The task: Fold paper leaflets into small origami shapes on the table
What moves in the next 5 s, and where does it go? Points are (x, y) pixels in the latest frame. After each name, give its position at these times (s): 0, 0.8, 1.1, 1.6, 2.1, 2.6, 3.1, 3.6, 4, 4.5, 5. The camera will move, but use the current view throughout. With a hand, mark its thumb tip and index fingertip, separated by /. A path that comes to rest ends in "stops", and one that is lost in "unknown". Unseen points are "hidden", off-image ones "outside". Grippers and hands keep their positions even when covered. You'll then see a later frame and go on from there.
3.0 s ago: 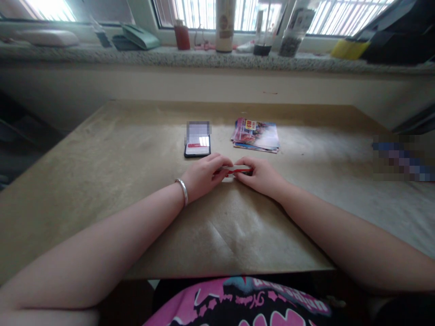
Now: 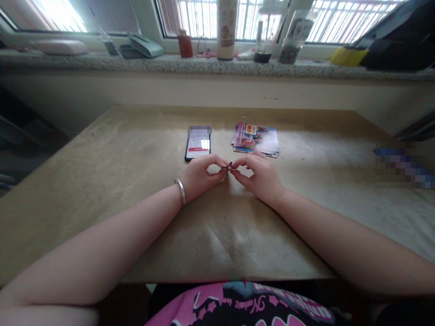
small folded paper leaflet: (229, 168) (231, 182) (230, 184) (230, 178) (229, 173) stops
left hand: (225, 171)/(225, 170) (228, 177)/(226, 180) (228, 182)/(225, 183) (226, 185)/(225, 185) (227, 181)/(222, 182) (226, 180)/(222, 180) (225, 179)/(223, 180) (226, 177)/(223, 181) (226, 175)/(221, 180) (227, 176)/(220, 178) (226, 177)/(225, 173)
right hand: (234, 171)/(234, 170) (236, 178)/(236, 181) (234, 185)/(235, 184) (238, 184)/(233, 186) (237, 182)/(236, 182) (237, 181)/(235, 182) (235, 181)/(233, 181) (234, 175)/(237, 179) (233, 175)/(236, 179) (233, 176)/(236, 179) (232, 177)/(234, 175)

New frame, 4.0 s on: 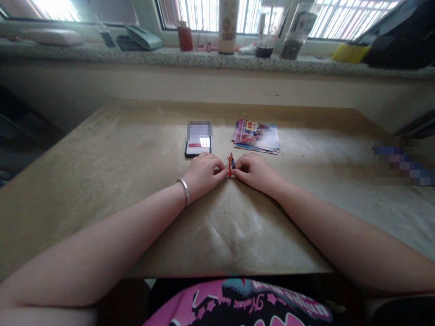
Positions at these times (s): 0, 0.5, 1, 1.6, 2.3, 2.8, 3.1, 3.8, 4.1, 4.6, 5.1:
right hand: (233, 171)/(237, 175) (233, 172)/(236, 174) (233, 173)/(235, 171) (231, 172)/(233, 171) (231, 174)/(232, 165) (234, 172)/(232, 170) (231, 177)/(228, 170) (232, 181)/(235, 178) (232, 178)/(235, 179) (238, 172)/(238, 176) (236, 172)/(235, 172)

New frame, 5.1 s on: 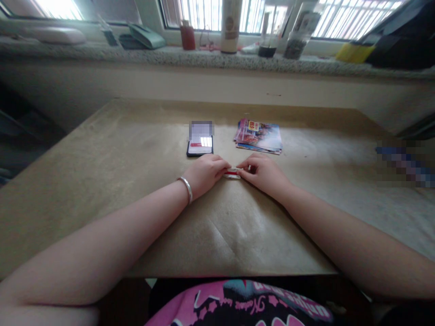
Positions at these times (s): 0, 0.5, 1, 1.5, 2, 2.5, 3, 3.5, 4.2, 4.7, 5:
left hand: (227, 170)/(228, 171) (226, 173)/(233, 173) (231, 174)/(228, 176) (230, 173)/(228, 175) (228, 172)/(228, 173) (231, 174)/(232, 174) (230, 172)/(228, 173) (232, 177)/(228, 177) (231, 178)/(229, 178) (231, 174)/(226, 175) (230, 174)/(227, 175)

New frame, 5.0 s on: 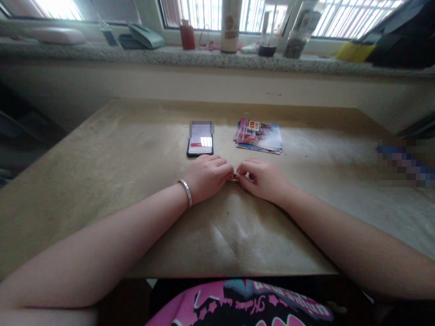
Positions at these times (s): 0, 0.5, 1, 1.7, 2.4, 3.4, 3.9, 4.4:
small folded paper leaflet: (235, 177) (230, 167) (231, 167) (231, 163) (233, 163) (231, 167) (233, 171) (235, 176)
left hand: (230, 174)/(227, 176) (231, 170)/(227, 167) (230, 167)/(228, 168) (234, 171)/(227, 173) (232, 172)/(234, 171) (233, 171)/(231, 166) (235, 175)/(233, 172) (235, 179)/(233, 175)
right hand: (240, 177)/(240, 179) (237, 170)/(239, 174) (235, 175)/(240, 179) (234, 170)/(236, 170) (235, 172)/(235, 170) (234, 175)/(236, 164) (237, 170)/(238, 167) (238, 172)/(240, 167)

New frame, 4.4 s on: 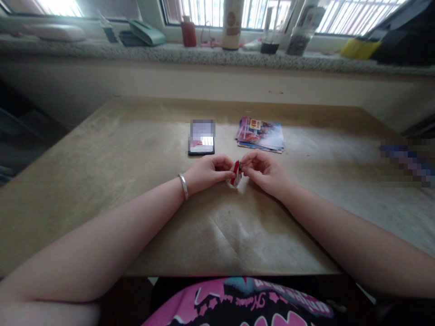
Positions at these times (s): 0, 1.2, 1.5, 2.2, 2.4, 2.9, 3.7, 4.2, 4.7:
right hand: (239, 170)/(242, 165) (244, 170)/(239, 169) stops

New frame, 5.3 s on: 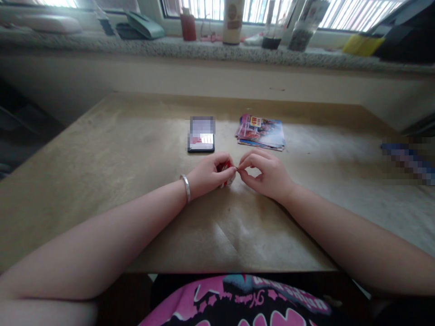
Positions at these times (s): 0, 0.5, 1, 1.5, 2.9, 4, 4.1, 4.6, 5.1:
small folded paper leaflet: (228, 175) (228, 174) (228, 171) (230, 173) (234, 160) (237, 163) (238, 162) (236, 164) (236, 164)
left hand: (238, 171)/(231, 175) (238, 171)/(231, 175) (237, 172)/(232, 175) (239, 170)/(234, 174) (235, 168)/(237, 163) (235, 172)/(232, 165) (234, 169)/(233, 163) (231, 166)/(233, 163) (231, 165)/(235, 162)
right hand: (243, 172)/(242, 174) (244, 168)/(244, 169) (237, 172)/(240, 172) (242, 170)/(243, 169) (237, 165)/(241, 163) (237, 166)/(247, 170) (239, 164)/(247, 169) (241, 163)/(242, 166) (239, 166)/(242, 163)

